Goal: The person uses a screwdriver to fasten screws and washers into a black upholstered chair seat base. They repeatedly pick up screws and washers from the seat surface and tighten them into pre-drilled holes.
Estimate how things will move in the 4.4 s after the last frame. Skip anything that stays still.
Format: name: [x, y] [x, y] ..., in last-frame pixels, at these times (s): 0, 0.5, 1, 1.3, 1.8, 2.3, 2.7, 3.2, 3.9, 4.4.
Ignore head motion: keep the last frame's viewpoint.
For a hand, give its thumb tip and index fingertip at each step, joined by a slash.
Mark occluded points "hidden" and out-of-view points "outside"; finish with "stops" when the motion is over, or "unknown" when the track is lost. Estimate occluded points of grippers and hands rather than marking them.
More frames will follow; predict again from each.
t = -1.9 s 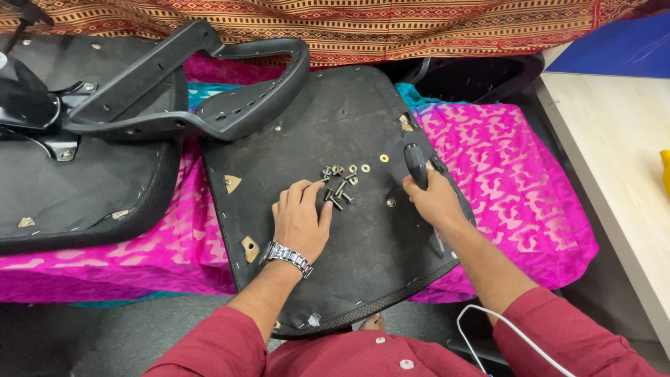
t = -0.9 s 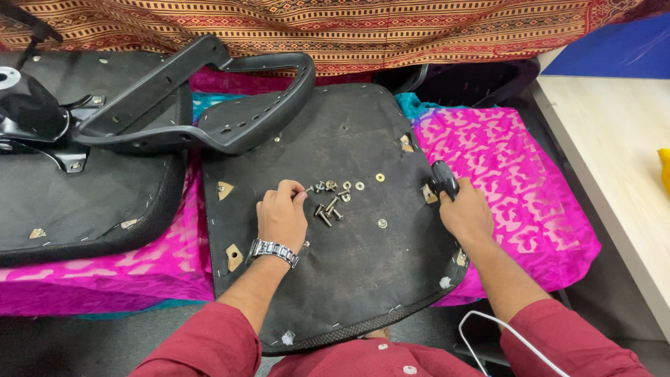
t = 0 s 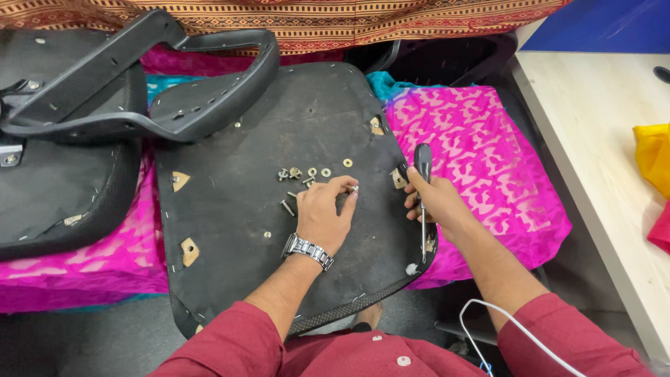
black-handled screwdriver: [423, 183] [373, 125] [347, 129] [340, 162] [350, 173] [356, 174] [360, 168] [351, 145] [339, 113] [324, 110]
silver screw: [352, 188] [310, 135] [302, 123] [307, 149] [327, 180] [330, 183] [332, 168] [331, 144] [314, 125] [303, 113]
brass-colored washer: [348, 162] [348, 162] [348, 162] hidden hidden hidden hidden hidden [317, 111] hidden
left hand: [354, 194]/[353, 184] [313, 137]/[311, 130] [305, 125]/[304, 118] [311, 151]/[308, 146] [331, 179]/[327, 175] [333, 180]/[331, 171] [332, 168]/[334, 157] [328, 149]/[332, 133] [298, 117]/[302, 109] [302, 114]/[304, 104]
right hand: [411, 170]/[405, 192] [365, 114]/[359, 135] [338, 144]/[343, 144] [339, 181]/[348, 174] [335, 182]/[332, 178] [339, 178]/[334, 178] [343, 160]/[338, 169] [334, 144]/[336, 147] [324, 115]/[322, 118] [309, 113]/[308, 117]

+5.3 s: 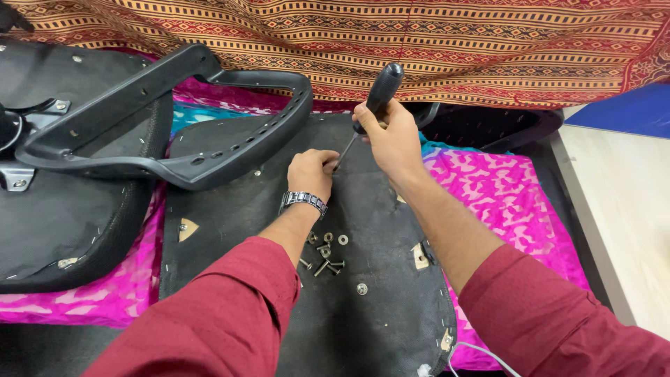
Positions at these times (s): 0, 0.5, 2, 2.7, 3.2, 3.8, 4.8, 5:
black-handled screwdriver: [373, 107] [372, 110] [361, 119] [354, 118] [352, 121] stops
right hand: [360, 107]/[362, 111] [358, 113]/[365, 107] [344, 136]/[353, 120] [338, 134]/[351, 115] [334, 140]/[340, 119] [336, 144]/[349, 123] [338, 146]/[351, 128] [338, 145]/[346, 129]

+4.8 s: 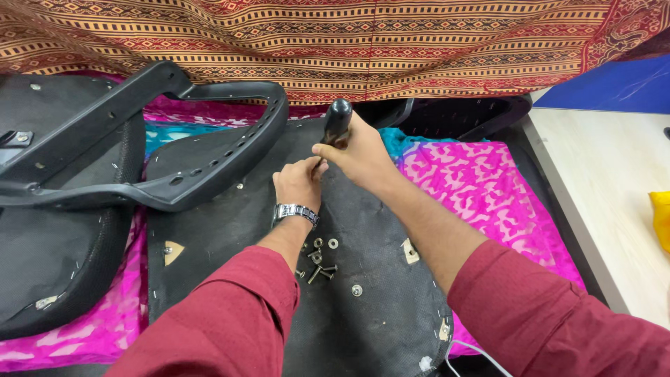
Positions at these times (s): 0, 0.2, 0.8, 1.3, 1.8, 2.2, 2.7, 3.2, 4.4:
right hand: [316, 151]/[328, 132] [317, 149]/[323, 133] [319, 151]/[323, 135] [322, 146]/[335, 128] [318, 151]/[319, 132] [314, 153]/[311, 134] [321, 143]/[331, 124] [317, 148]/[324, 126] [319, 146]/[323, 126]

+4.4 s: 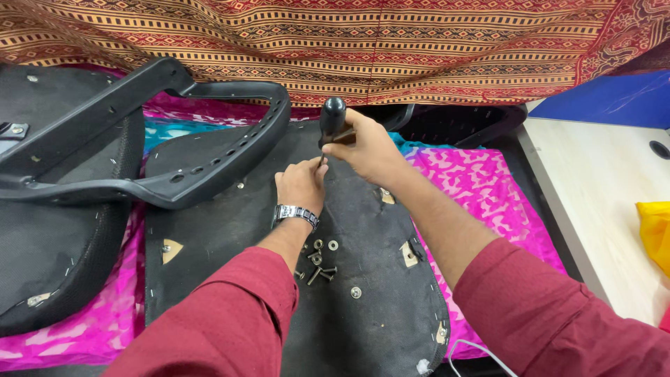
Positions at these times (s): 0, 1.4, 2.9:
black-handled screwdriver: [330, 125] [348, 129] [344, 125]

